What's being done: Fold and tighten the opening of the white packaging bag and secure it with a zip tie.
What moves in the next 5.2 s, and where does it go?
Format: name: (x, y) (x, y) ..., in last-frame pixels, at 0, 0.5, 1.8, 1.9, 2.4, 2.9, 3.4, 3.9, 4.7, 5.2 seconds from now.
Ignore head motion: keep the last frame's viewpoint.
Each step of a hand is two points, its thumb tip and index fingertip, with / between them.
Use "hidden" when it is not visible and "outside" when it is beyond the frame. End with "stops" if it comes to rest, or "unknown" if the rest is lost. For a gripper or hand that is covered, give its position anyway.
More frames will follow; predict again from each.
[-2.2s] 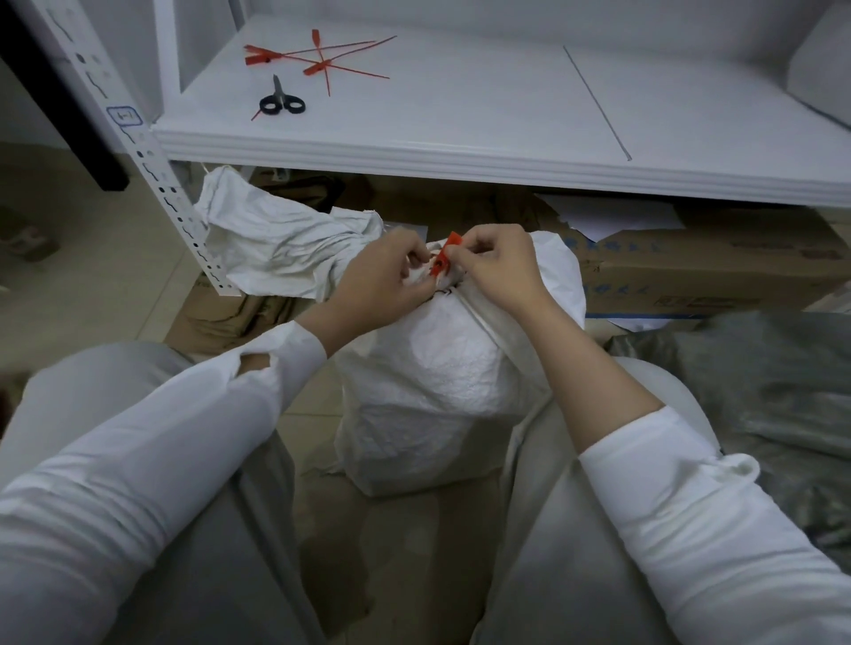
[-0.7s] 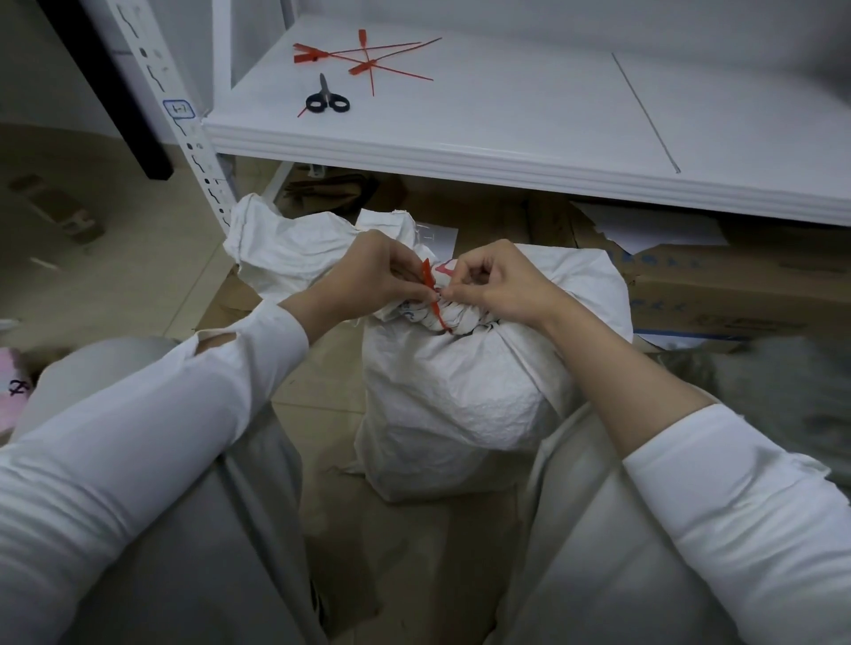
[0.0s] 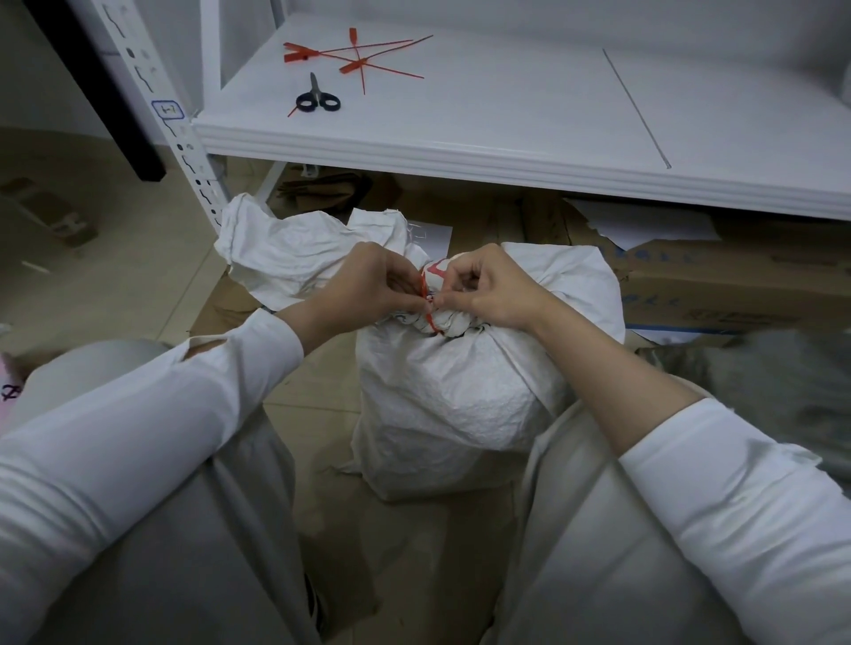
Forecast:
red zip tie: (427, 298) (426, 291) (431, 305) (430, 303) (456, 287) (463, 278) (451, 254) (446, 250) (429, 244) (429, 244)
left hand: (429, 309)/(426, 295) (429, 306)/(425, 290) (436, 314)/(429, 298) (437, 313)/(430, 298) (447, 303)/(417, 335) (458, 293)/(444, 321) (428, 240)/(424, 275) (438, 240)/(442, 236) (328, 172)/(340, 173) (252, 121)/(248, 109)
right hand: (431, 302)/(447, 308) (437, 298)/(442, 298) (435, 309)/(437, 311) (435, 310)/(436, 311) (447, 287)/(450, 302) (462, 257)/(461, 264) (491, 241)/(485, 213) (444, 248)/(443, 234) (359, 166)/(379, 129) (294, 120)/(293, 95)

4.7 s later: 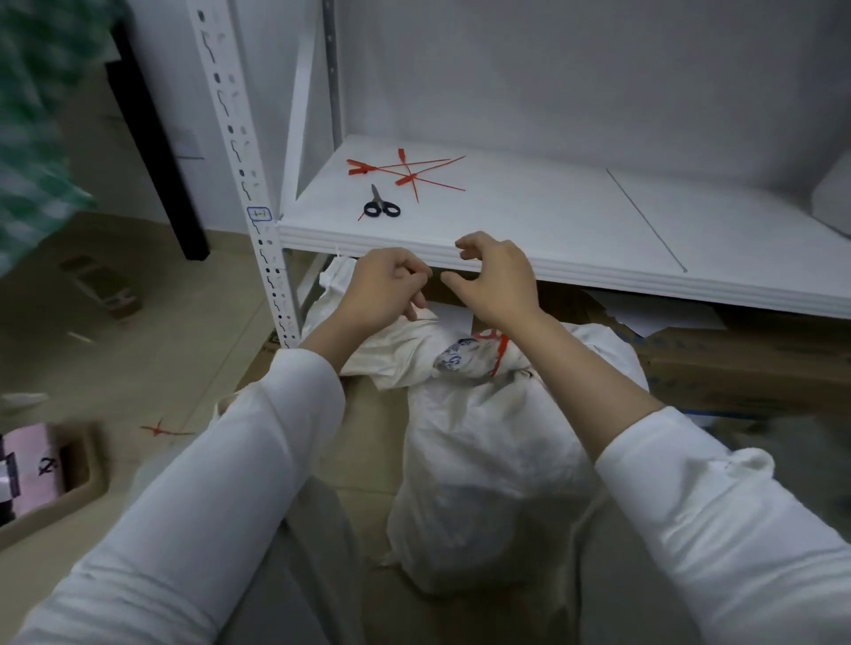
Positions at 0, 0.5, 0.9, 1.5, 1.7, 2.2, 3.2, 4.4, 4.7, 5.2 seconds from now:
red zip tie: (501, 348) (501, 348) (501, 348) (501, 348) (501, 348) (501, 348) (501, 348) (511, 317) (504, 336) (509, 338)
black-handled scissors: (379, 203) (375, 202) (381, 205) (383, 206) (395, 217) (417, 213) (552, 297) (554, 345) (555, 352) (520, 348)
left hand: (418, 275)/(426, 276) (348, 231)/(344, 221) (347, 221)/(349, 214) (367, 236)/(368, 230) (367, 237)/(369, 233) (385, 210)/(390, 242) (555, 348)/(552, 355) (495, 340)/(500, 320) (473, 312)/(477, 315) (493, 313)/(492, 310)
right hand: (442, 270)/(456, 241) (374, 228)/(372, 207) (373, 221)/(384, 210) (387, 221)/(394, 211) (394, 220)/(403, 209) (423, 228)/(427, 223) (545, 327)/(557, 340) (580, 357)/(582, 348) (575, 356)/(578, 338) (550, 359)/(555, 341)

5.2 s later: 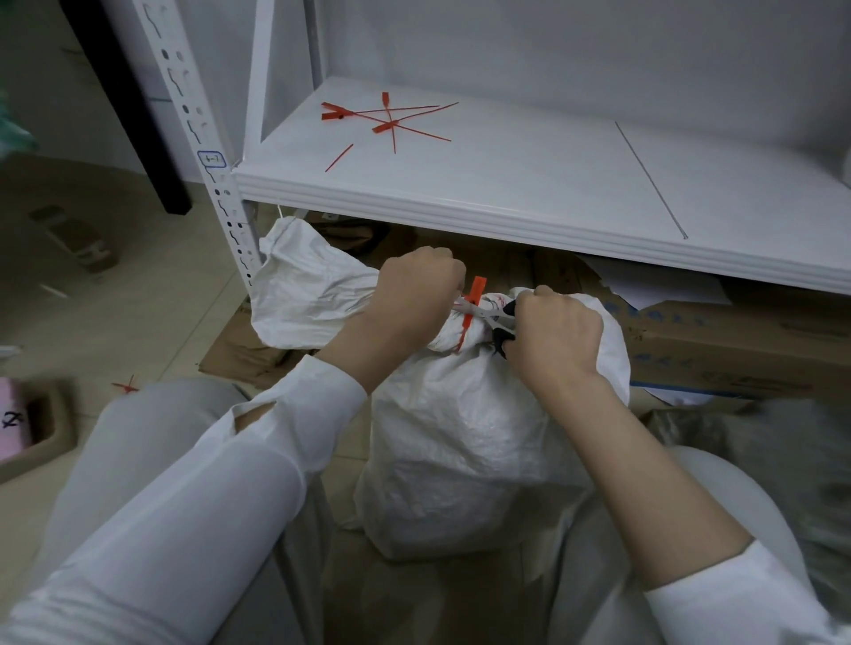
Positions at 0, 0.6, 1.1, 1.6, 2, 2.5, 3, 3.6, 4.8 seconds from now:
black-handled scissors: (493, 318) (497, 319) (508, 317) (502, 313) (492, 314) (494, 315) (491, 312) (493, 316) (422, 163)
cut red zip tie tail: hidden hidden hidden hidden hidden hidden hidden (447, 276) (355, 148)
left hand: (454, 277)/(454, 274) (432, 261)/(433, 264) (425, 263)/(429, 269) (445, 268)/(444, 271) (454, 272)/(450, 275) (450, 270)/(448, 273) (461, 271)/(456, 275) (434, 257)/(436, 262) (347, 160)/(349, 161)
right hand: (517, 330)/(525, 311) (512, 335)/(537, 325) (527, 333)/(551, 325) (519, 330)/(541, 322) (506, 326)/(525, 323) (505, 327)/(523, 322) (509, 328)/(527, 322) (512, 326)/(526, 325) (397, 168)/(427, 182)

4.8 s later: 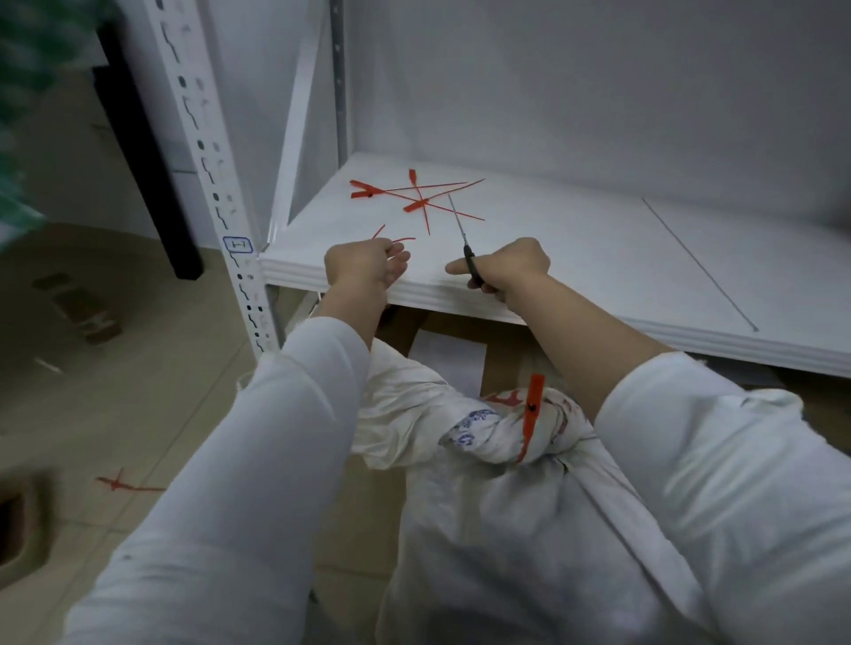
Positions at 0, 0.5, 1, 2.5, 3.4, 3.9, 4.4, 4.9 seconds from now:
white woven bag: (519, 525) (519, 525) (519, 525) (542, 594) outside outside outside outside
cut red zip tie tail: (400, 239) hidden hidden (384, 257) stops
left hand: (391, 253)/(390, 251) (408, 242)/(400, 231) (416, 238)/(415, 249) (530, 521)/(506, 556) unknown

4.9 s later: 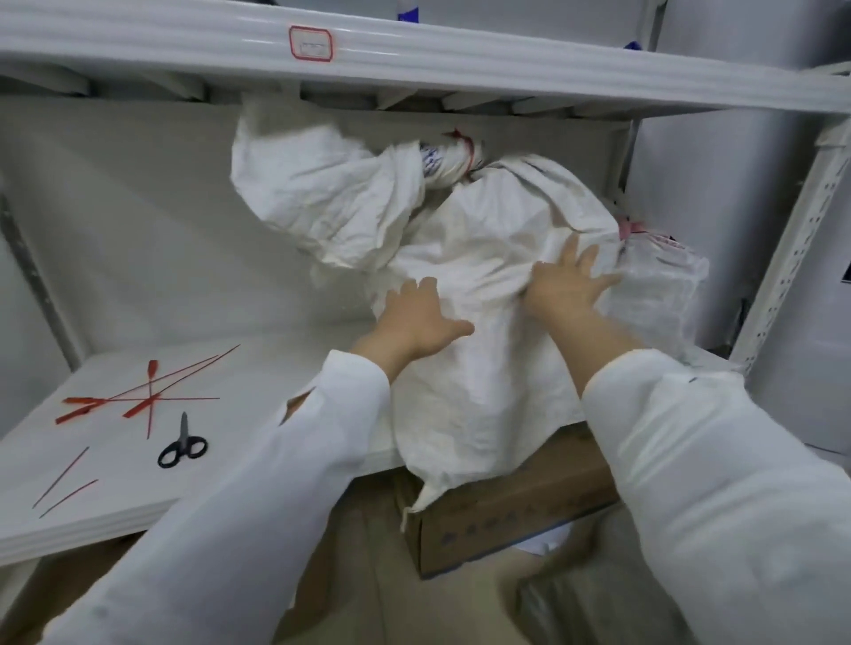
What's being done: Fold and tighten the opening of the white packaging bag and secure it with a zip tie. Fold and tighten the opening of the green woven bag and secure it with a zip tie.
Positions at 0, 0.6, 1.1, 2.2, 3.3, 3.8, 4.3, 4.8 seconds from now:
white woven bag: (485, 306) (490, 296) (541, 278) (539, 283) (530, 286) stops
green woven bag: (598, 592) (598, 592) (598, 592) (598, 592) (598, 592) outside outside outside
left hand: (475, 322)/(429, 277) (468, 410)/(452, 341) (524, 386)/(510, 332) (472, 356)/(444, 313) (806, 529)/(759, 448) (819, 613)/(776, 533) (738, 605)/(715, 523) (640, 547)/(627, 548)
right hand: (534, 287)/(542, 262) (485, 359)/(471, 313) (562, 339)/(587, 295) (538, 301)/(513, 275) outside outside (810, 583)/(788, 573) (669, 580)/(646, 546)

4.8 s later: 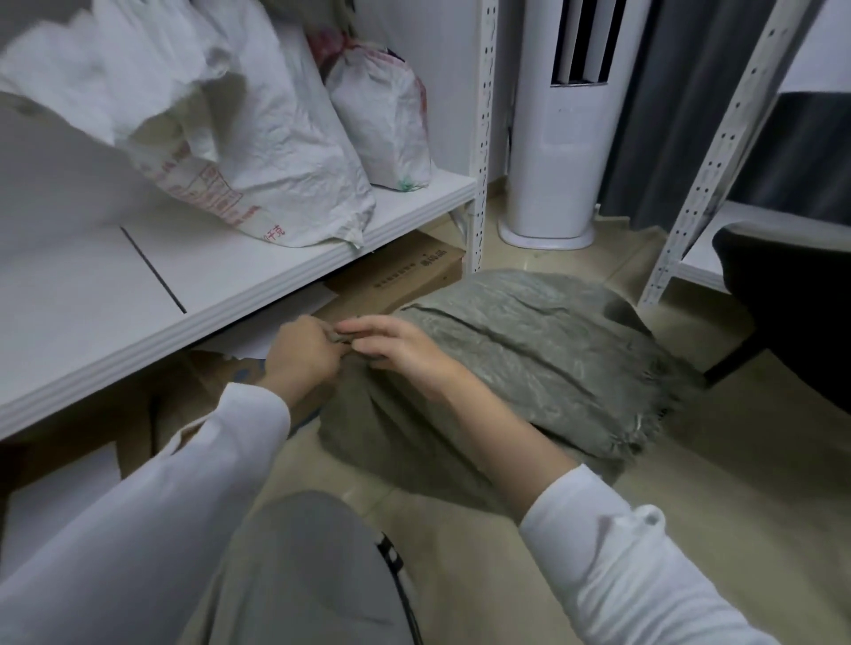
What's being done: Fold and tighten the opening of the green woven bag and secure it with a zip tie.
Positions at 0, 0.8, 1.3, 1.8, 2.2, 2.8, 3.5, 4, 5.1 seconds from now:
green woven bag: (512, 386) (359, 402) (18, 603) outside outside outside outside outside outside
left hand: (348, 339)/(344, 345) (85, 391)/(105, 398) outside outside outside outside outside outside outside
right hand: (355, 351)/(340, 333) (337, 418)/(337, 403) outside outside unknown

